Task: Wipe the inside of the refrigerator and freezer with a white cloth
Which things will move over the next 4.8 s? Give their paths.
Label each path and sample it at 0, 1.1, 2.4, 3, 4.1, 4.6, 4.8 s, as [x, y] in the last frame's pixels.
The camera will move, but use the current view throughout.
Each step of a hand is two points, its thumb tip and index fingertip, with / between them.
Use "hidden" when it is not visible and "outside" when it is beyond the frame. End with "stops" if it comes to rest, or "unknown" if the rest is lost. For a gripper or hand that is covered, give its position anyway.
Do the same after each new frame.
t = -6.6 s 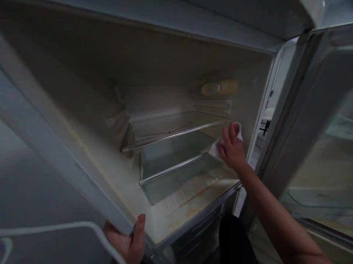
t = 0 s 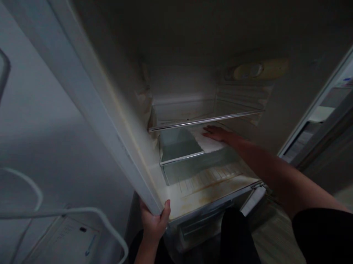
white cloth: [207, 140] [181, 161] [233, 177] [186, 201] [203, 188] [200, 192] [198, 192]
left hand: [167, 200]/[151, 193] [166, 200]/[154, 194] [166, 199]/[153, 195] [164, 199]/[149, 193] [163, 197]/[148, 200] [161, 198]/[146, 204] [161, 199]/[146, 204]
right hand: [203, 134]/[204, 128] [178, 174]/[171, 158] [225, 184]/[229, 171] [175, 243]/[173, 203] [207, 207]/[202, 185] [200, 213]/[198, 187] [195, 214]/[193, 187]

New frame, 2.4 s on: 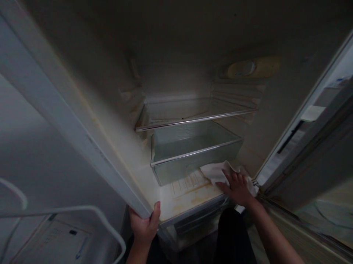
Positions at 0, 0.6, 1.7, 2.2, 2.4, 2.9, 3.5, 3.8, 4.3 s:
white cloth: [227, 177] [179, 202] [197, 188] [193, 193] [191, 193] [192, 194] [190, 193] [190, 192] [183, 194]
left hand: [157, 201]/[144, 197] [155, 201]/[140, 195] [154, 199]/[138, 202] [152, 200]/[136, 206] [152, 200]/[137, 206] [151, 200]/[134, 206] [149, 200]/[133, 208] [149, 200]/[134, 207] [152, 200]/[137, 206]
right hand: [219, 184]/[223, 171] [166, 246]/[165, 205] [199, 207]/[195, 186] [193, 214]/[191, 188] [187, 215]/[186, 188] [190, 215]/[186, 188] [188, 217]/[186, 188] [188, 214]/[185, 189] [177, 215]/[173, 195]

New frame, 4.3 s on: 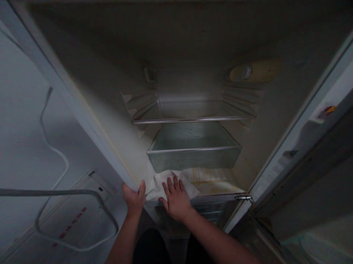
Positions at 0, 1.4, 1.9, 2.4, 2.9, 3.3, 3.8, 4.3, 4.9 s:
white cloth: [170, 186] [216, 158] [194, 171] [201, 182] [208, 236] outside [211, 250] outside [173, 171]
clear plastic crisper drawer: [194, 149] [194, 149] [193, 150] [195, 158] [194, 185] [195, 210] [192, 194] [190, 195] [188, 194]
left hand: [142, 182]/[132, 182] [145, 183]/[135, 179] [145, 183]/[135, 178] [142, 193]/[127, 184] [147, 214]/[150, 206] outside [144, 229]/[147, 230] [148, 230]/[146, 229] [147, 235]/[146, 233]
right hand: [159, 200]/[162, 184] [204, 159]/[214, 157] [203, 168]/[199, 163] [213, 175]/[204, 171] [224, 221]/[212, 216] [231, 261]/[222, 239] [223, 233]/[217, 225] [232, 247]/[214, 257] [171, 187]/[174, 186]

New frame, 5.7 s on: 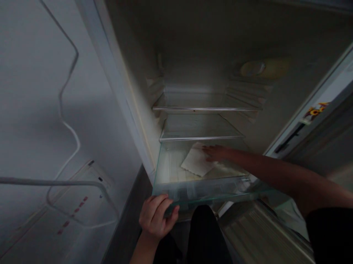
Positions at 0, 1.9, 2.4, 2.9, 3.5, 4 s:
white cloth: [197, 160] hidden [177, 182] [174, 180] [171, 179] [190, 193]

